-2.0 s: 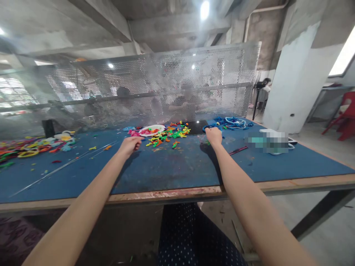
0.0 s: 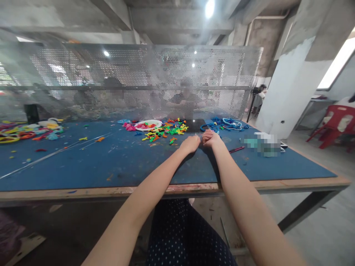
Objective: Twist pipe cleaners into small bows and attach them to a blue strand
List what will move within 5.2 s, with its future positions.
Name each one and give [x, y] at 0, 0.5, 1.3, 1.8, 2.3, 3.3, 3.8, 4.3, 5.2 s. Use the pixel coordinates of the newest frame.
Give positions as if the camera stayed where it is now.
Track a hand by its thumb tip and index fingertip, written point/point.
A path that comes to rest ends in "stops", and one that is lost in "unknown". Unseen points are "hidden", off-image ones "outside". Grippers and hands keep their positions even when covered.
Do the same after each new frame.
pink scissors: [236, 149] [236, 149] [236, 149] [236, 149] [236, 149] [236, 149] [236, 149] [236, 149] [225, 146]
green and yellow pipe cleaner bows: hidden hidden hidden hidden hidden [186, 141] [161, 127] [126, 116] [202, 171]
left hand: [202, 141]/[199, 139] [191, 128]/[188, 128] [203, 138]/[200, 138] [206, 147]/[202, 146] [200, 143]/[197, 144] [194, 136]/[197, 132] [157, 119]/[157, 116] [119, 109]/[116, 103] [208, 169]/[212, 160]
right hand: [202, 125]/[198, 127] [190, 129]/[188, 131] [202, 120]/[198, 120] unknown

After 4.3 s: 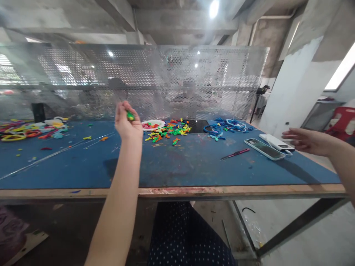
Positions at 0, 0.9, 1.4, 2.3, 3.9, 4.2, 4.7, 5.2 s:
pink scissors: [236, 154] [235, 152] [237, 166] [243, 213] hidden [239, 152] [243, 149] [243, 149]
green and yellow pipe cleaner bows: [130, 116] [207, 173] [204, 183] [217, 197] hidden [191, 191] [179, 191] [186, 209]
left hand: [124, 109]/[121, 103] [214, 172]/[217, 163] [217, 187]/[216, 167] [234, 210]/[236, 185] [191, 182]/[176, 202] [202, 175]/[193, 194] [187, 175]/[192, 182] [196, 191]/[200, 206]

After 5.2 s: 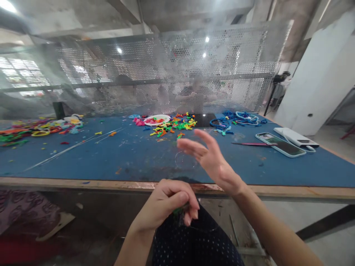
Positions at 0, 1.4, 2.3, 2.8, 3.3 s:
green and yellow pipe cleaner bows: [179, 212] [119, 115] hidden hidden hidden
left hand: [191, 193]/[196, 209] [150, 141]/[135, 116] [186, 166]/[189, 182] [176, 155]/[181, 168] [204, 181]/[207, 191]
right hand: [213, 179]/[190, 139] [248, 151]/[257, 165] [225, 166]/[238, 185] [250, 118]/[260, 119] [197, 184]/[196, 175]

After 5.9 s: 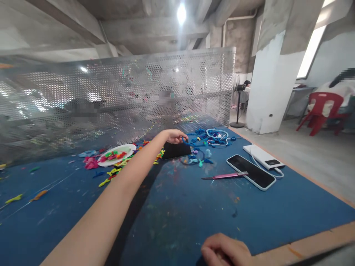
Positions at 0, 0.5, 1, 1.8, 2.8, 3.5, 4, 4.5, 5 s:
blue pipe cleaner ring with strand of bows: [191, 146] [131, 59] [159, 124] [153, 174] outside outside outside outside outside
left hand: [188, 134]/[188, 137] [121, 64]/[124, 65] [151, 118]/[151, 118] [164, 164]/[160, 169] outside outside outside [162, 255]/[169, 258] outside

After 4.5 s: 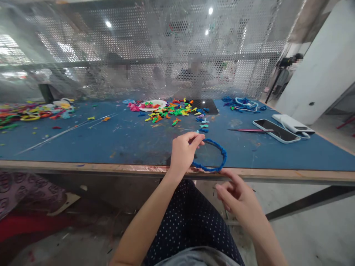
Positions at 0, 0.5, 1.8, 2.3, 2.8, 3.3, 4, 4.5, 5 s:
left hand: [204, 135]/[206, 142] [213, 147]/[216, 153] [217, 186]/[218, 179] [212, 182]/[215, 185] [217, 177]/[215, 181] [214, 178]/[212, 178] [217, 178]/[215, 181] [213, 179]/[212, 183] [198, 168]/[200, 173]
right hand: [216, 183]/[217, 173] [228, 199]/[228, 185] [223, 175]/[218, 179] [228, 175]/[223, 176] [226, 188]/[219, 189] [218, 185]/[211, 176] [217, 182]/[210, 171] [217, 182]/[208, 171] [217, 177]/[210, 173]

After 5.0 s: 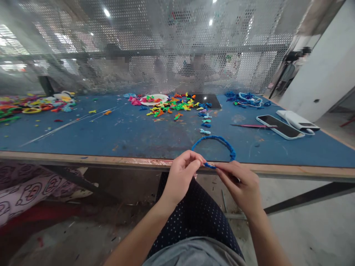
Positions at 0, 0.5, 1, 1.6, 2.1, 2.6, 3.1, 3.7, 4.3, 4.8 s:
blue pipe cleaner ring with strand of bows: [214, 151] [214, 151] [213, 153] [215, 152] [214, 144] [217, 150] [217, 156] stops
left hand: [200, 161]/[202, 166] [197, 154]/[199, 158] [185, 143]/[181, 157] [196, 123]/[200, 134] [178, 119]/[184, 127] [171, 129]/[174, 136] [175, 159]/[178, 168] [208, 216]/[212, 225] [202, 188]/[209, 197] [230, 184]/[235, 181]
right hand: [219, 170]/[212, 166] [219, 170]/[214, 169] [219, 173]/[216, 172] [215, 173]/[213, 163] [213, 167]/[210, 164] [225, 163]/[223, 167] [231, 174]/[233, 171] [223, 204]/[210, 194] [219, 204]/[209, 211] [218, 205]/[207, 205]

